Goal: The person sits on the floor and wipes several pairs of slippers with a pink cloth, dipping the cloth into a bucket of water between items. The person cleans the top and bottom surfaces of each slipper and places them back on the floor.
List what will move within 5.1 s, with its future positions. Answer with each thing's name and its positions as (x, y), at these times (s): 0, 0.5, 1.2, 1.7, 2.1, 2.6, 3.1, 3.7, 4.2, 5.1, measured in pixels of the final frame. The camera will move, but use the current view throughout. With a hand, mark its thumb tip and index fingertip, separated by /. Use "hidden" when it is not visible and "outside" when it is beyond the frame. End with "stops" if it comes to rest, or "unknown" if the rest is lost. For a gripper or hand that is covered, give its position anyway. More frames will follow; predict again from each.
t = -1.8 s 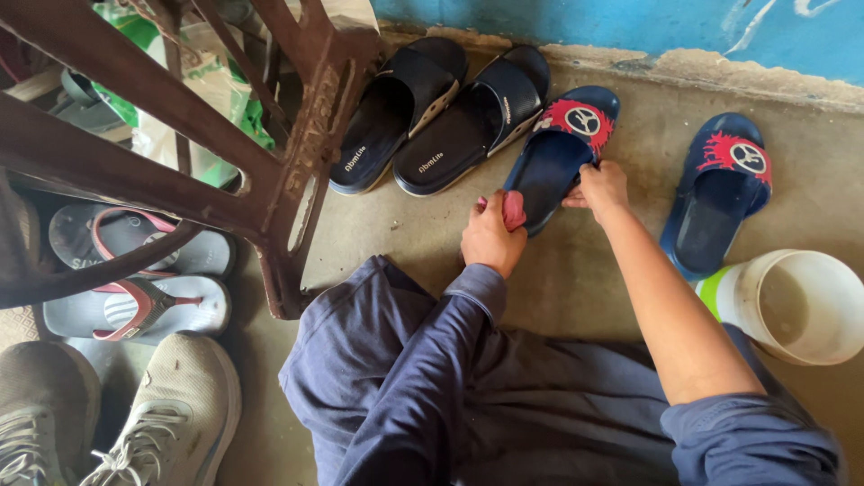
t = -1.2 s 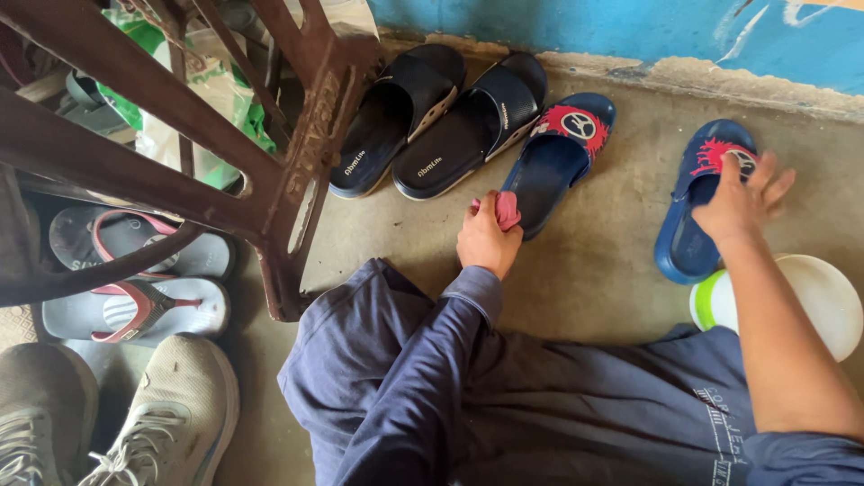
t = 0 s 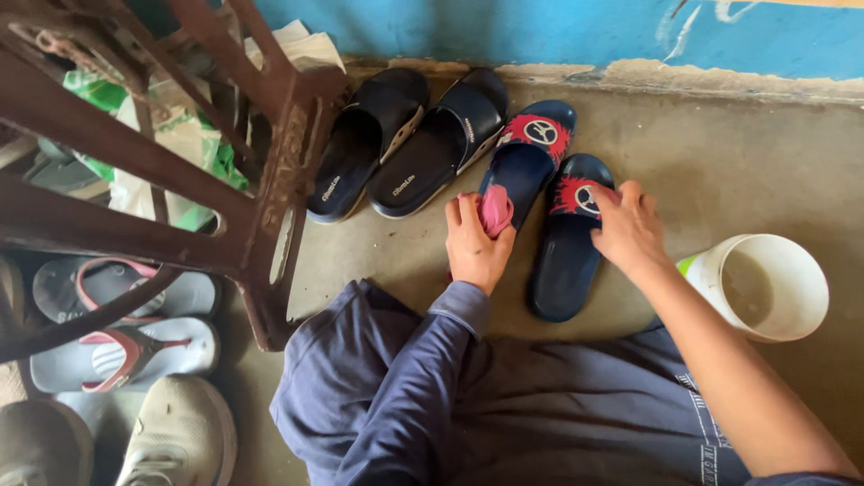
pink cloth: (494, 211) (524, 229) (552, 200) (535, 195) (540, 186) (556, 184) (558, 186) (560, 184) (566, 183) (580, 186)
blue slide with red strap: (571, 236) (579, 231) (577, 219) (593, 215) (596, 220) (580, 219) (583, 214) (589, 208) (584, 198) (578, 214)
left hand: (507, 224)/(480, 195) (534, 246)/(517, 207) (568, 213)/(546, 168) (603, 180)/(622, 165) (611, 174)/(629, 156) (633, 207)/(650, 201) (634, 206)/(650, 196) (639, 210)/(652, 197) (656, 186)/(660, 180) (589, 195)/(589, 169)
right hand: (598, 230)/(594, 192) (596, 214)/(587, 214) (587, 199)/(588, 190) (581, 196)/(592, 183) (581, 203)/(579, 203) (583, 202)/(579, 196) (581, 203)/(576, 198) (578, 203)/(573, 198) (577, 200)/(572, 196) (583, 204)/(587, 185)

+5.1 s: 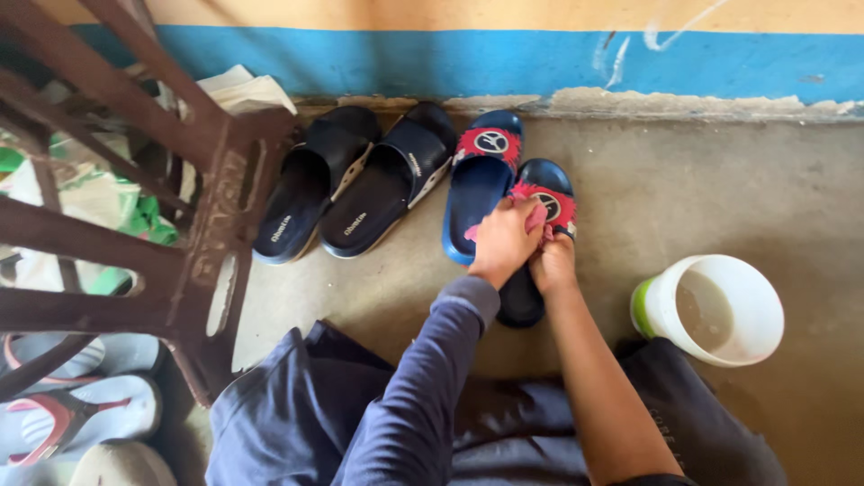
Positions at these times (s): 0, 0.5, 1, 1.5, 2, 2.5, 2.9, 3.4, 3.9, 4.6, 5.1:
pink cloth: (529, 216) (507, 274) (498, 283) (469, 286) (469, 284) (474, 272) (475, 262) (473, 274) (478, 280) (479, 275) (473, 286)
blue slide with red strap: (535, 240) (535, 240) (535, 241) (537, 239) (535, 235) (538, 226) (546, 220) (546, 220) (543, 220) (539, 211) (543, 210)
left hand: (539, 225)/(538, 198) (519, 282)/(515, 263) (520, 290)/(509, 269) (520, 253)/(516, 230) (526, 233)/(519, 227) (530, 230)/(527, 221) (533, 224)/(536, 211) (539, 282)/(539, 271) (551, 263)/(553, 262) (554, 251)/(550, 245) (543, 272)/(542, 264)
right hand: (540, 229)/(543, 210) (537, 226)/(543, 225) (537, 230)/(540, 224) (546, 224)/(535, 219) (535, 222)/(531, 214) (554, 232)/(550, 179) (560, 210)/(568, 186) (560, 208)/(580, 179) (558, 210)/(580, 179) (553, 205)/(575, 174) (556, 202)/(578, 174)

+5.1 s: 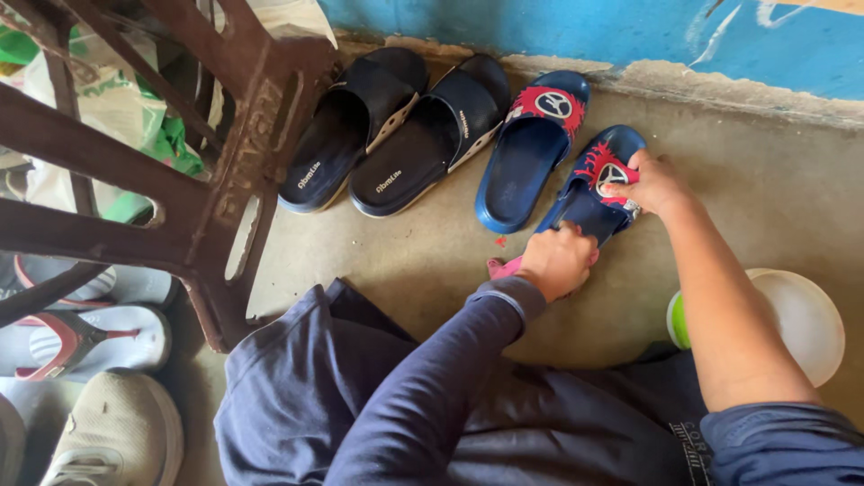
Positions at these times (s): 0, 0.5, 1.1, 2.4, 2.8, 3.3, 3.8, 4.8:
pink cloth: (506, 267) (531, 247) (500, 278) (501, 281) (498, 282) (499, 281) (536, 282) (425, 183)
blue slide with red strap: (589, 198) (591, 198) (589, 204) (608, 179) (602, 173) (592, 177) stops
black slide sandal: (431, 136) (431, 136) (431, 136) (431, 136) (431, 136) (431, 136) (431, 136) (437, 119)
left hand: (586, 264)/(586, 255) (615, 224)/(614, 215) (565, 288)/(565, 271) (571, 285)/(576, 262) (572, 279)/(575, 258) (581, 292)/(579, 264) (547, 281)/(544, 264) (430, 140)/(418, 101)
right hand: (606, 192)/(634, 166) (610, 193)/(638, 167) (604, 193)/(634, 167) (635, 169)/(668, 145) (556, 174)/(586, 177) (566, 145)/(572, 160) (559, 158)/(565, 173) (560, 161)/(566, 175)

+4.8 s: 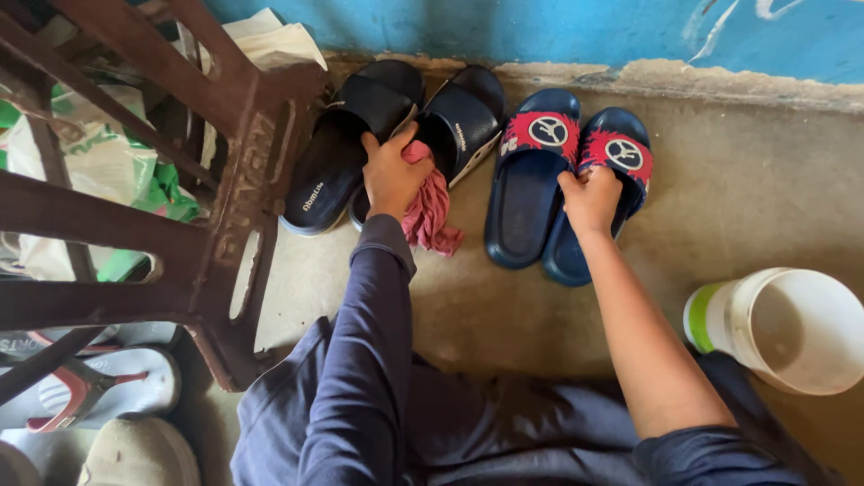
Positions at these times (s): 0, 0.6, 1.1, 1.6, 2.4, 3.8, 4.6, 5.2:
pink cloth: (429, 209) (436, 215) (447, 210) (445, 208) (440, 202) (430, 246) (426, 247) (427, 237)
blue slide with red strap: (532, 178) (532, 185) (523, 180) (517, 176) (512, 166) (503, 161) stops
blue slide with red strap: (601, 194) (601, 201) (586, 205) (578, 201) (579, 179) (570, 180) stops
black slide sandal: (350, 146) (354, 154) (354, 168) (354, 184) (354, 186) (348, 190) stops
black slide sandal: (436, 143) (440, 151) (442, 152) (440, 153) (436, 151) (423, 165) stops
left hand: (431, 165)/(416, 127) (440, 168)/(408, 131) (442, 158)/(410, 137) (439, 159)/(404, 143) (430, 156)/(409, 140) (496, 235)/(488, 223) (481, 238)/(478, 220) (486, 232)/(483, 216)
right hand: (565, 176)/(573, 189) (562, 173)/(572, 190) (552, 175)/(560, 190) (543, 170)/(551, 182) (538, 180)/(551, 170) outside outside (122, 448)/(73, 432)

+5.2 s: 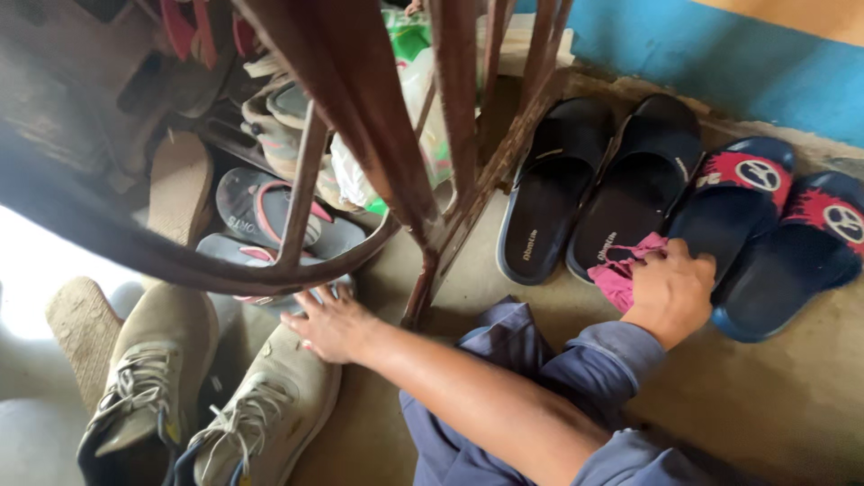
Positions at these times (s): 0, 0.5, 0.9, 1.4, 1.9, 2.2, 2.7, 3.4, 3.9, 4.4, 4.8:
pink cloth: (622, 271) (626, 270) (629, 275) (619, 278) (630, 283) (647, 272) (647, 271) (647, 270) outside outside outside
grey flip-flop with pink strap: (270, 270) (279, 272) (327, 352) outside outside outside outside (832, 412) (837, 405) outside (854, 418)
left hand: (698, 291)/(700, 274) (695, 289)/(695, 274) (708, 289)/(709, 276) (692, 298)/(694, 276) (690, 309)/(702, 272) (698, 325)/(710, 259) (672, 305)/(708, 253) (668, 295)/(702, 243) outside outside outside
right hand: (304, 344)/(276, 313) (298, 298)/(283, 283) (334, 399)/(338, 391) outside outside (844, 403)/outside (833, 399)/(849, 402) (782, 417)/(783, 404) outside/(822, 393) (806, 410)/(805, 404) (798, 401)/(795, 397)

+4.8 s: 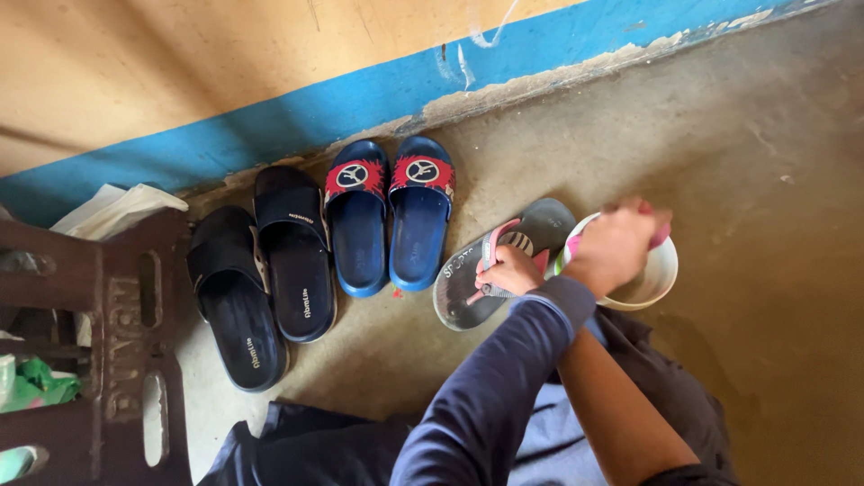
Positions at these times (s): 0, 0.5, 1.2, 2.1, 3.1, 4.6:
pink cloth: (645, 229) (642, 208) (643, 236) (640, 236) (465, 251) (476, 265)
left hand: (639, 245)/(665, 223) (652, 214)/(663, 154) (673, 239)/(660, 223) (666, 227)/(655, 228) (474, 254)/(451, 220) (478, 262)/(482, 249)
right hand: (482, 278)/(481, 276) (599, 326)/(598, 313) (667, 228)/(649, 226) (660, 232)/(645, 228) (484, 256)/(493, 247) (492, 240)/(500, 248)

